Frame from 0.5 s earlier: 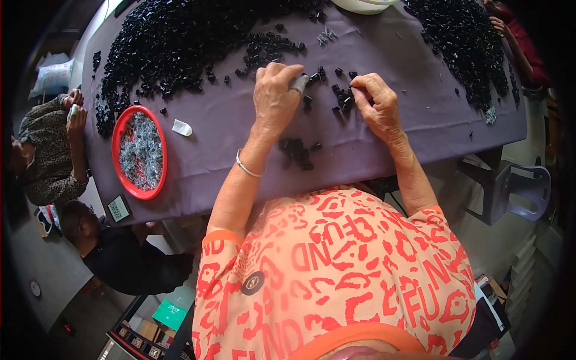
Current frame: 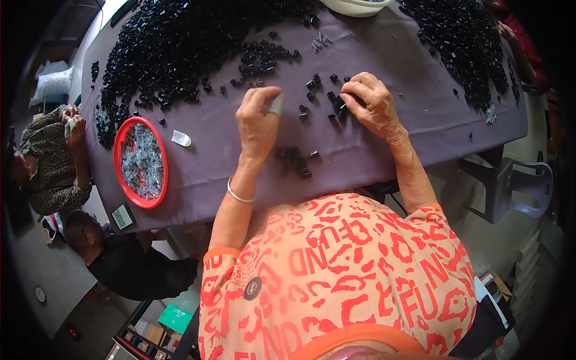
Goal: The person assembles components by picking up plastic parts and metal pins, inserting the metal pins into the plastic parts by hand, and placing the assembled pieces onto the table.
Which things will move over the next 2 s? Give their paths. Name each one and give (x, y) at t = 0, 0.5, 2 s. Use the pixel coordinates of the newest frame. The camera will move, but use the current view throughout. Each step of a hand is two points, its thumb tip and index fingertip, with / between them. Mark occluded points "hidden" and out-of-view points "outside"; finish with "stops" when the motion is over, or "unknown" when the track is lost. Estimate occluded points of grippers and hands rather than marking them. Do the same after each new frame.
small black plastic part: (281, 93) (256, 103) (247, 95)
left hand: (280, 99)/(278, 91) (251, 110)/(251, 101) (247, 104)/(242, 94)
right hand: (346, 94)/(347, 89) (305, 86)/(304, 79) (323, 51)/(323, 48)

